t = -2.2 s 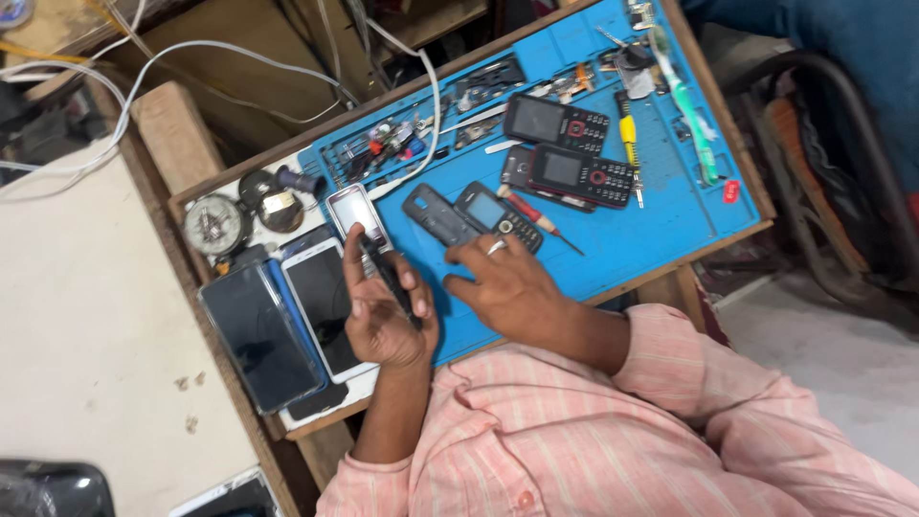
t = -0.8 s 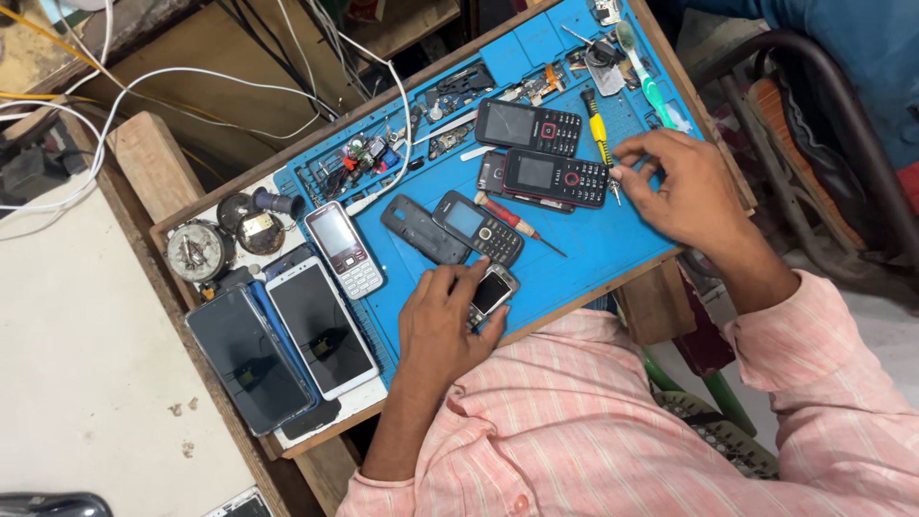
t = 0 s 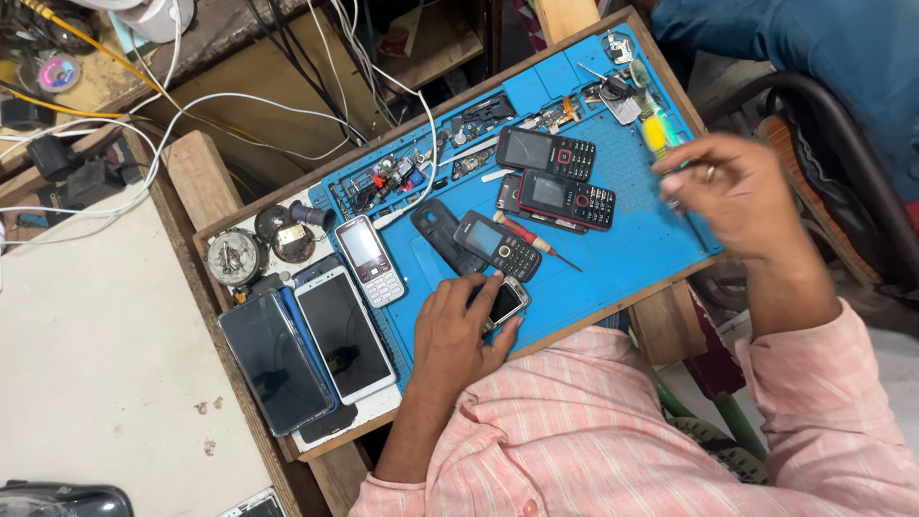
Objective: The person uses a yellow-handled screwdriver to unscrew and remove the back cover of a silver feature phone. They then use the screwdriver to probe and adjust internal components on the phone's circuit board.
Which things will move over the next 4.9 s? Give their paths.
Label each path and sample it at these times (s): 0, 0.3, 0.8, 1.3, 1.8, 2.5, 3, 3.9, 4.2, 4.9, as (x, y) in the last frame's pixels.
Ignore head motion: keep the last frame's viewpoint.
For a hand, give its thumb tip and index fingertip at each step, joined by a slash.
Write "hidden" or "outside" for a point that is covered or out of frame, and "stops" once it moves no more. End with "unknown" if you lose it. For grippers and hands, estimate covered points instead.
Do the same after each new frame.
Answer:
yellow-handled screwdriver: (658, 142) (658, 157) (530, 261) (530, 262) (530, 265) (531, 265) (531, 277) (534, 283) (512, 289) (494, 264)
left hand: (516, 320)/(499, 275) (514, 316)/(501, 276) (501, 310)/(489, 286) (490, 301)/(481, 289) (491, 303)/(478, 286) (491, 299)/(476, 282) (481, 294)/(474, 285) (461, 290)/(460, 282) (427, 283)/(434, 281) (430, 280)/(434, 277)
right hand: (657, 182)/(663, 163) (646, 198)/(645, 137) (518, 288)/(512, 268) (525, 279)/(520, 263) (526, 276)/(524, 265) (528, 272)/(527, 264) (520, 285)/(525, 274) (521, 284)/(532, 273) (504, 293)/(525, 262) (486, 274)/(496, 247)

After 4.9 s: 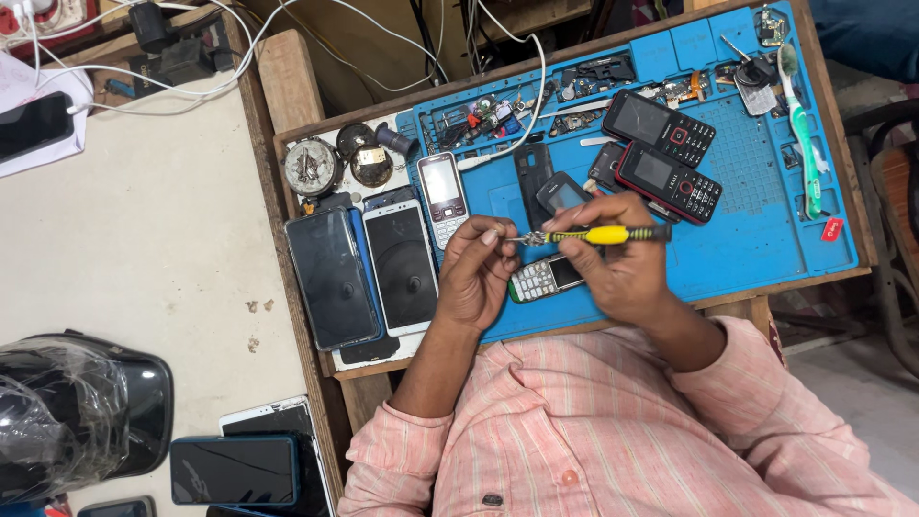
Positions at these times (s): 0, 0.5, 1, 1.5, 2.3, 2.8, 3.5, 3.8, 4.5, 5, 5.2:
yellow-handled screwdriver: (596, 236) (608, 227) (602, 223) (597, 221) (600, 218) (604, 216) (612, 222) (613, 225) (618, 235) stops
left hand: (491, 233)/(497, 231) (533, 244)/(534, 237) (539, 249)/(541, 241) (538, 250)/(542, 241) (536, 248)/(544, 238) (541, 259)/(546, 238) (556, 260)/(549, 243) stops
right hand: (563, 242)/(583, 217) (587, 242)/(603, 206) (584, 242)/(599, 208) (583, 239)/(596, 205) (586, 235)/(599, 201) (592, 233)/(603, 199) (593, 238)/(602, 204) (590, 241)/(602, 212) (587, 249)/(604, 229) stops

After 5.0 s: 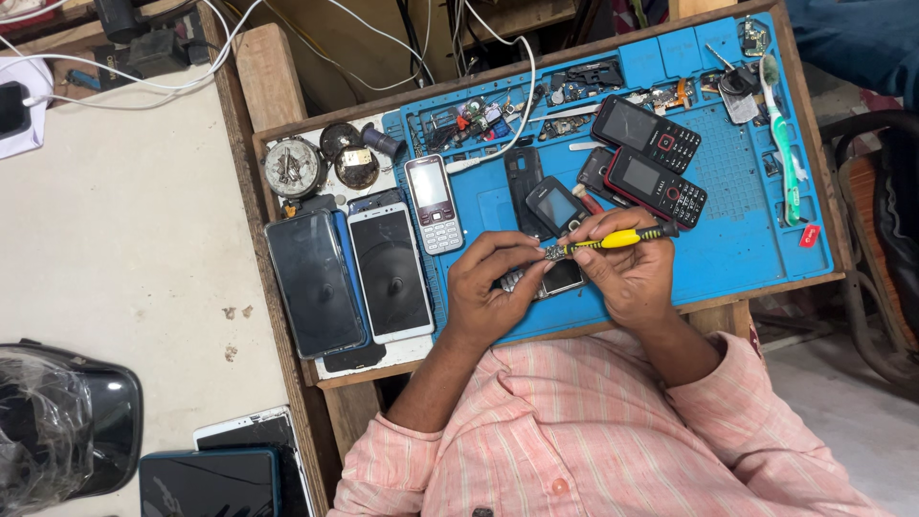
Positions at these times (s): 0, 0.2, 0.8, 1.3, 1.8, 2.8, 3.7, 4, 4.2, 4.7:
yellow-handled screwdriver: (610, 241) (609, 242) (614, 231) (620, 223) (624, 225) (620, 232) (633, 232) (673, 237) (687, 218) (637, 253)
left hand: (549, 265)/(540, 252) (546, 265)/(540, 252) (537, 254)/(531, 244) (512, 241)/(517, 238) (520, 246)/(521, 240) (538, 259)/(533, 247) (547, 267)/(539, 235) (569, 319)/(560, 269) (569, 323)/(567, 275) (577, 317)/(564, 280)
right hand: (580, 253)/(597, 234) (579, 252)/(597, 233) (586, 241)/(601, 224) (607, 222)/(606, 224) (610, 220)/(613, 231) (604, 224)/(611, 232) (613, 226)/(612, 231) (641, 240)/(665, 223) (657, 219)/(693, 195) (596, 273)/(693, 224)

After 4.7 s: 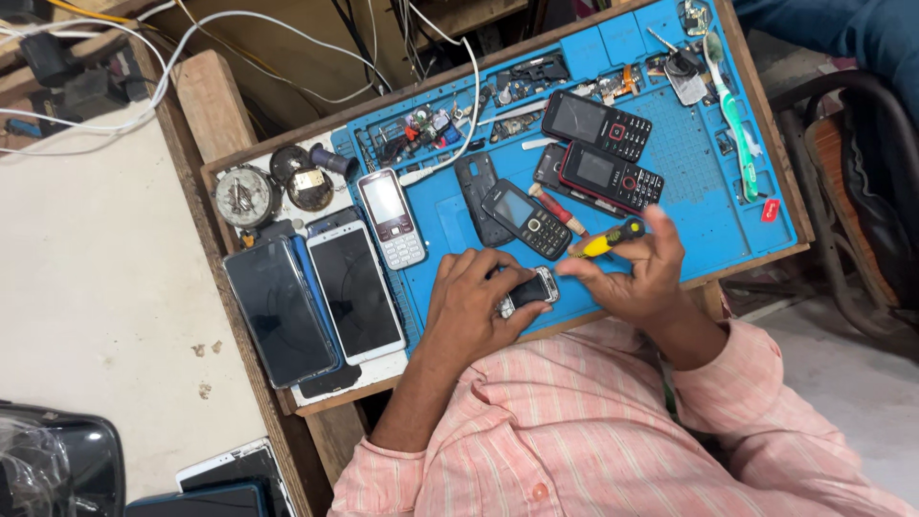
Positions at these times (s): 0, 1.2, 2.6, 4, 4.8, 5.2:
yellow-handled screwdriver: (599, 244) (582, 253) (577, 253) (548, 256) stops
right hand: (564, 267)/(648, 211) (552, 271)/(603, 236) (546, 273)/(596, 235) (542, 273)/(556, 237) stops

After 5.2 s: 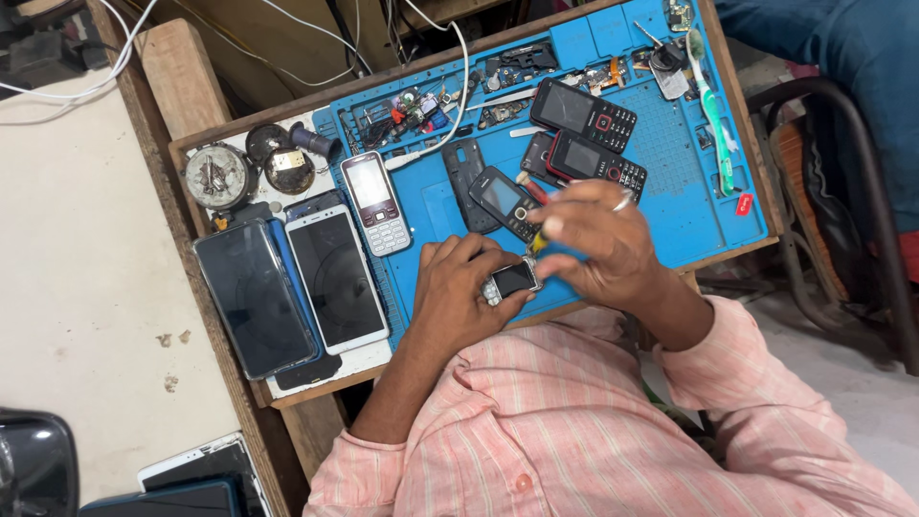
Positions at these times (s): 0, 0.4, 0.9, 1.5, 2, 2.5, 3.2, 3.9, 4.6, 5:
yellow-handled screwdriver: (541, 240) (551, 237) (659, 183) (606, 208) (557, 208) (539, 222) (544, 220) (547, 221) stops
left hand: (532, 299)/(517, 264) (532, 298)/(518, 264) (500, 308)/(488, 260) (487, 282)/(472, 265) (464, 261)/(469, 250) (516, 288)/(500, 256) (511, 284)/(493, 263) (509, 283)/(497, 261) (509, 279)/(501, 260) (507, 276)/(497, 254)
right hand: (532, 270)/(553, 223) (528, 264)/(559, 230) (638, 189)/(722, 153) (587, 219)/(651, 176) (559, 212)/(593, 150) (545, 227)/(571, 170) (539, 230)/(578, 174) (535, 229)/(580, 169) (538, 231)/(580, 178) (538, 231)/(584, 180)

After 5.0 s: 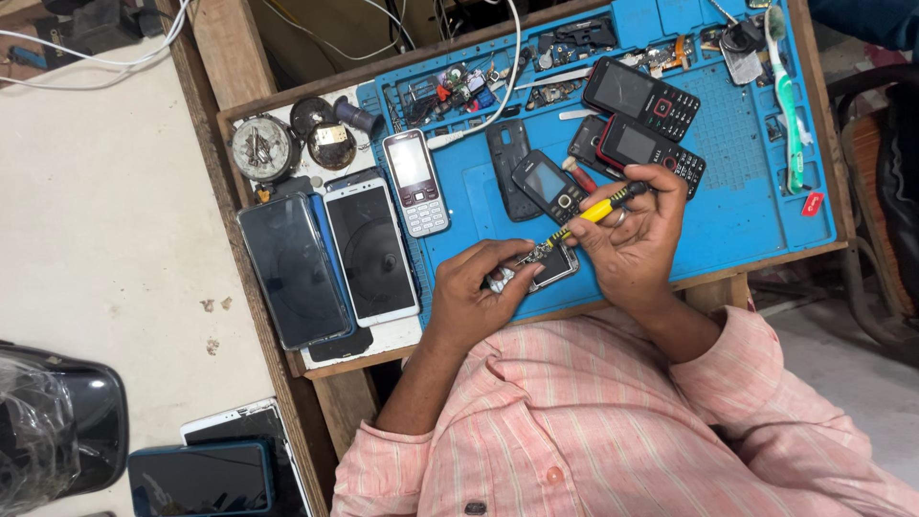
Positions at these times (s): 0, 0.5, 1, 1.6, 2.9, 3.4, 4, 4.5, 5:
yellow-handled screwdriver: (590, 217) (587, 217) (588, 217) (591, 221) (589, 210) (591, 211) (605, 207) (614, 202) (607, 212)
left hand: (539, 267)/(531, 243) (536, 267)/(530, 241) (535, 264)/(526, 242) (537, 265)/(528, 241) (535, 266)/(526, 244) (538, 265)/(526, 245) outside (602, 366)/(609, 346) (546, 257)/(542, 229)
right hand: (575, 223)/(631, 172) (574, 231)/(620, 170) (575, 225)/(618, 166) (575, 230)/(640, 170) (576, 215)/(614, 162) (579, 215)/(617, 164) (589, 215)/(625, 168) (596, 209)/(635, 155) (589, 217)/(632, 168)

